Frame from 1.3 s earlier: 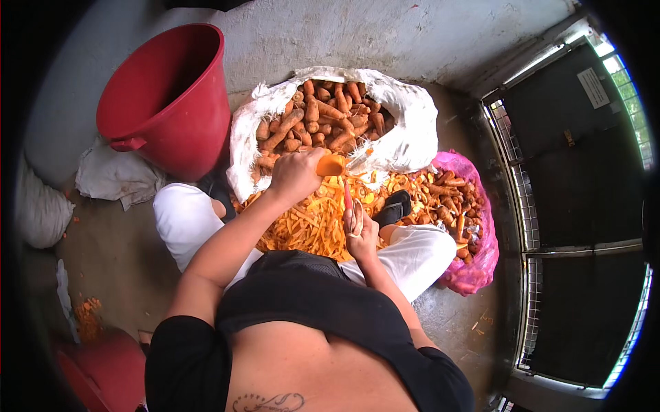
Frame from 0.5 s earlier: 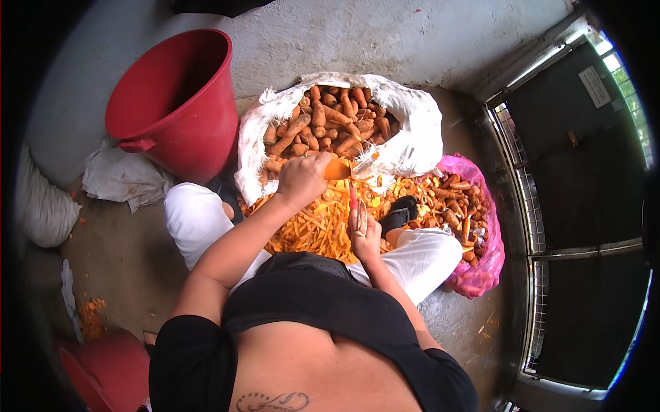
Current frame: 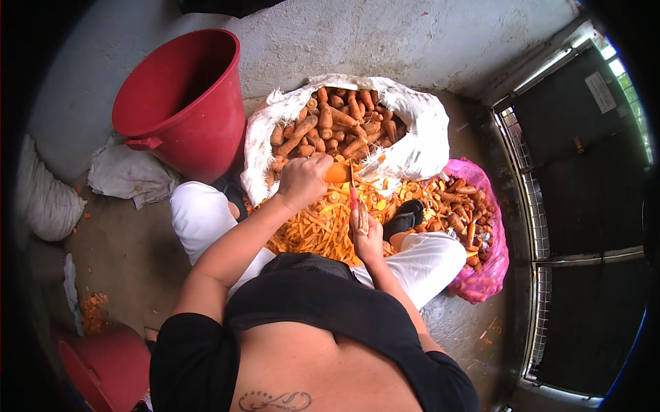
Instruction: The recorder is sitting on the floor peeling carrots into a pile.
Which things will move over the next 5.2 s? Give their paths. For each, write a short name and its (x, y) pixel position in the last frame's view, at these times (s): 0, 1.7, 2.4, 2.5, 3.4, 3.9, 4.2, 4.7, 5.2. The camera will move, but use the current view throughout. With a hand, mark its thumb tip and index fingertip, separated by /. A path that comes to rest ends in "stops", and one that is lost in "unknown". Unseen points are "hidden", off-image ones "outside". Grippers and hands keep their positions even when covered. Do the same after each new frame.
peeled carrot: (333, 172) (337, 177) (309, 158) (310, 157) (160, 96) hidden hidden hidden hidden
red-handled knife: (353, 191) (345, 210) (353, 187) (356, 188) (380, 150) (375, 155) (366, 156) (351, 152) (347, 146)
Y-shaped vegetable peeler: (362, 216) (346, 220) (361, 206) (363, 206) (383, 155) (377, 161) (369, 165) (351, 156) (346, 151)
left hand: (319, 172)/(323, 166) (338, 185)/(336, 178) (296, 140)/(320, 146) (299, 141)/(319, 144) (155, 83)/(160, 82) (247, 72)/(247, 71) (285, 136)/(277, 132) (290, 150)/(285, 143) (273, 132)/(268, 129)
right hand: (352, 212)/(352, 215) (343, 215)/(347, 221) (354, 197)/(350, 202) (355, 197)/(352, 203) (381, 152)/(392, 162) (370, 159)/(387, 167) (369, 164)/(379, 168) (350, 156)/(358, 158) (336, 146)/(336, 152)

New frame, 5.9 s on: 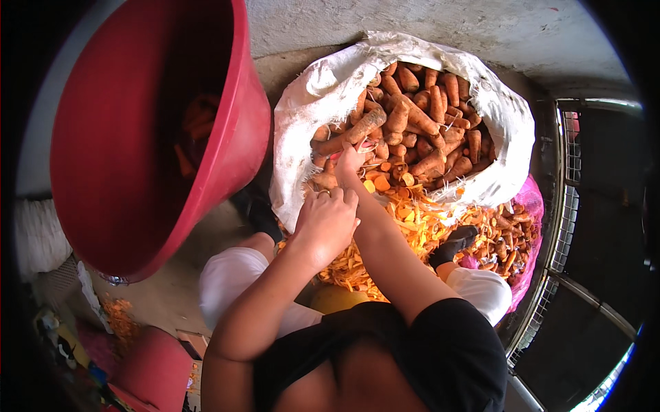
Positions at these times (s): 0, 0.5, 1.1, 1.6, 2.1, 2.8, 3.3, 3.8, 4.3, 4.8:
large thick carrot: (353, 133) (364, 129) (423, 204) (425, 314) (395, 315) (400, 317) (399, 321) (397, 326) (389, 300) (397, 315)
red-handled knife: (338, 154) (336, 159) (471, 179) (505, 281) (422, 295) (401, 297) (404, 294) (453, 257) (398, 289) (415, 277)
Y-shaped vegetable peeler: (364, 147) (364, 143) (468, 202) (495, 298) (429, 316) (415, 315) (415, 311) (462, 266) (413, 297) (423, 291)
left hand: (353, 217)/(346, 195) (342, 211)/(335, 187) (377, 220)/(377, 148) (419, 231)/(446, 243) (388, 256)/(405, 265) (390, 264)/(407, 269) (387, 268)/(401, 278) (384, 277)/(387, 272) (382, 251)/(382, 249) (387, 262)/(395, 269)
right hand: (344, 135)/(352, 135) (347, 134)/(360, 137) (437, 183)/(445, 179) (488, 291)/(490, 270) (425, 311)/(431, 295) (412, 311)/(417, 297) (414, 307)/(420, 293) (455, 265)/(449, 250) (414, 295)/(395, 278) (420, 291)/(422, 273)

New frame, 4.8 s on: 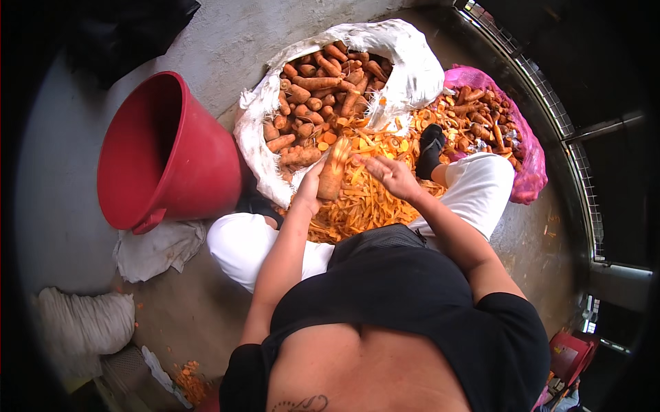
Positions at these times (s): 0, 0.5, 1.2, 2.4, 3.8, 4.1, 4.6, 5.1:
large thick carrot: (333, 169) (331, 170) (338, 177) (330, 171) (327, 179) (342, 189) (335, 190) (328, 175)
red-handled knife: (360, 159) (344, 176) (400, 133) (341, 179) (342, 172) (396, 142) (345, 146) (348, 165)
Y-shaped vegetable peeler: (379, 167) (365, 185) (408, 139) (362, 187) (361, 181) (403, 148) (355, 160) (366, 175)
left hand: (321, 154)/(339, 161) (320, 163)/(339, 162) (327, 165)/(345, 173) (320, 165)/(336, 164) (317, 165)/(336, 172) (327, 175)/(345, 185) (327, 171)/(343, 183) (316, 162)/(334, 169)
right hand: (371, 165)/(368, 156) (361, 181)/(364, 178) (400, 133)/(401, 142) (358, 187)/(355, 179) (357, 179)/(355, 172) (391, 145)/(396, 147) (353, 157)/(363, 144) (362, 170)/(362, 163)

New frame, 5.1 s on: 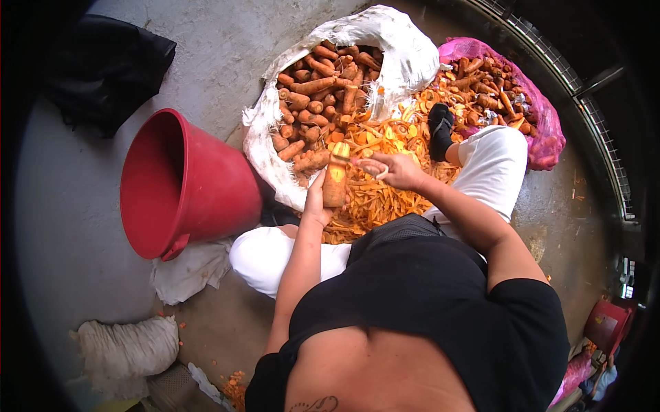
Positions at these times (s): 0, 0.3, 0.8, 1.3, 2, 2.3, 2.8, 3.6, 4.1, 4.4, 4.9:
large thick carrot: (336, 175) (336, 177) (343, 184) (335, 177) (345, 190) (328, 181) (336, 184) (335, 188) (333, 173) (329, 174) (318, 174)
red-handled knife: (355, 162) (350, 170) (393, 132) (352, 173) (387, 142) (353, 162) (349, 176) (367, 148) (374, 133) (347, 150) (370, 159)
Y-shaped vegetable peeler: (374, 169) (369, 175) (403, 137) (372, 177) (396, 146) (375, 167) (369, 178) (375, 153) (384, 137) (367, 157) (385, 158)
left hand: (322, 165)/(342, 168) (322, 166)/(343, 169) (327, 174)/(347, 180) (320, 168)/(340, 173) (327, 177)/(348, 182) (315, 170)/(336, 173) (320, 174)/(341, 176) (321, 180)/(340, 189) (339, 183)/(336, 177) (339, 185)/(326, 172) (330, 183)/(321, 170)
right hand: (369, 165)/(369, 157) (365, 174)/(369, 169) (392, 137)/(394, 136) (370, 179)/(365, 171) (386, 145)/(391, 144) (371, 162)/(369, 156) (365, 178)/(363, 173) (374, 154)/(378, 150) (373, 134)/(377, 146) (359, 156)/(353, 153) (372, 154)/(377, 170)

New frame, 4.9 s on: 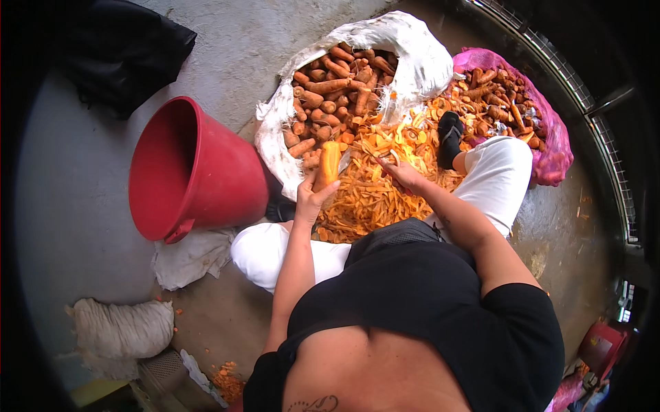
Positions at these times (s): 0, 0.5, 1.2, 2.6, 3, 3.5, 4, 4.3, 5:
large thick carrot: (327, 170) (332, 168) (332, 167) (355, 163) (369, 169) (383, 176) (385, 176) (386, 180) (365, 174)
red-handled knife: (378, 161) (358, 155) (400, 157) stops
Y-shaped vegetable peeler: (394, 161) (378, 164) (408, 160) (392, 126) (393, 150) (395, 172) (390, 176) (389, 148) (386, 172)
left hand: (337, 180)/(330, 167) (339, 176)/(327, 161) (339, 174)/(327, 159) (343, 153)/(355, 152) (358, 150)/(376, 152) (374, 149)/(389, 151) (376, 148)/(389, 151) (377, 154)/(393, 159) (354, 152)/(369, 153)
right hand: (381, 156)/(385, 173) (370, 162)/(367, 157) (394, 155)/(400, 166) (393, 119)/(389, 117) (390, 124)/(403, 135) (390, 136)/(403, 145) (386, 142)/(399, 150) (388, 119)/(400, 131) (383, 133)/(396, 144)

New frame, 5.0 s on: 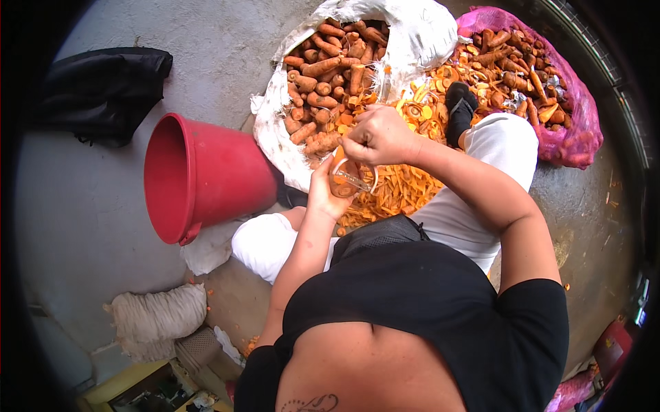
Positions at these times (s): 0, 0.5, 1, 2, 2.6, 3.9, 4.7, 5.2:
large thick carrot: (343, 173) (349, 177) (347, 176) (348, 175) (353, 171) (355, 181) (348, 175) (348, 175)
Y-shaped vegetable peeler: (355, 176) (357, 178) (359, 142) (358, 180) (371, 111) (366, 141) (355, 182) (354, 184)
left hand: (330, 152)/(347, 149) (334, 150)/(351, 147) (334, 156)/(354, 156) (332, 154)/(352, 153) (337, 157)/(359, 157) (343, 157)/(364, 161) (332, 155)/(352, 154) (331, 152)/(355, 154)
right hand: (346, 134)/(366, 142) (349, 141)/(371, 144) (355, 100)/(369, 112) (349, 144)/(372, 147) (370, 86)/(389, 97) (359, 103)/(373, 115) (348, 140)/(370, 148) (346, 143)/(367, 149)

